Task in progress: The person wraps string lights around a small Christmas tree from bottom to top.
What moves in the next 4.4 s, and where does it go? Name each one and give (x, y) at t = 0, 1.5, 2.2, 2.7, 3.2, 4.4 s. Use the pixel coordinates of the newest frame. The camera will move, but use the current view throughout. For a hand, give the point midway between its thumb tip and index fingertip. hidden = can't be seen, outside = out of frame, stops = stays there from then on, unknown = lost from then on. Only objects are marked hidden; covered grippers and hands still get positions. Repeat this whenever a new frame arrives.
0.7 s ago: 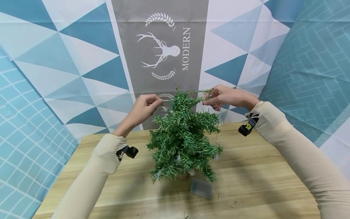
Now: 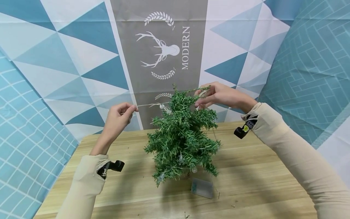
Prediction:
string lights with battery box: (163, 107) (154, 133) (159, 134) (159, 135) (158, 135) (149, 135)
left hand: (132, 110) (136, 161) (156, 164) (158, 163) (155, 146) (142, 128)
right hand: (194, 101) (215, 132) (157, 184) (150, 184) (150, 184) (152, 173)

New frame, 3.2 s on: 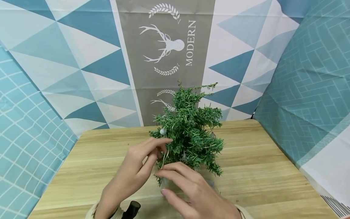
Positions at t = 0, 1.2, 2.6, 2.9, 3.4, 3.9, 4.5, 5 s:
string lights with battery box: (164, 134) (154, 133) (184, 148) (186, 142) (182, 138) (182, 140) (181, 141) (184, 142)
left hand: (160, 145) (146, 126) (168, 145) (167, 142) (168, 142) (170, 142) (170, 140) (179, 149)
right hand: (155, 185) (157, 173) (207, 159) (217, 157) (235, 142) (227, 142) (230, 140) (251, 134)

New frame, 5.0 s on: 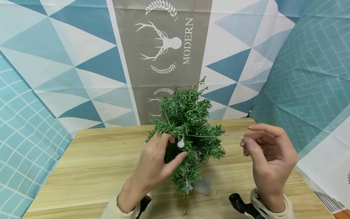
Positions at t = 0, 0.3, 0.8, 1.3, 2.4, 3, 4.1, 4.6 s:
small green Christmas tree: (186, 135) (187, 135) (188, 136) (188, 136) (193, 138) (195, 143) stops
left hand: (177, 149) (176, 148) (173, 146) (172, 145) (160, 146) (158, 107) (183, 88) (196, 82)
right hand: (249, 134) (244, 133) (239, 126) (243, 118) (211, 85) (193, 77) (187, 73) (190, 73)

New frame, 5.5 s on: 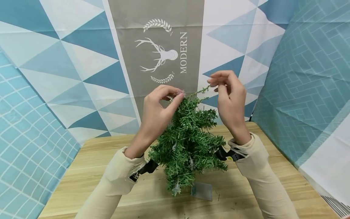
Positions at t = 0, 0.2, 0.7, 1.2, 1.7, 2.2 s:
string lights with battery box: (176, 146) (177, 147) (180, 149) (181, 147) (185, 148) (186, 149)
left hand: (180, 95) (180, 95) (186, 104) (189, 105) (191, 107) (192, 102)
right hand: (210, 80) (197, 90) (199, 90) (198, 88) (201, 95) (203, 101)

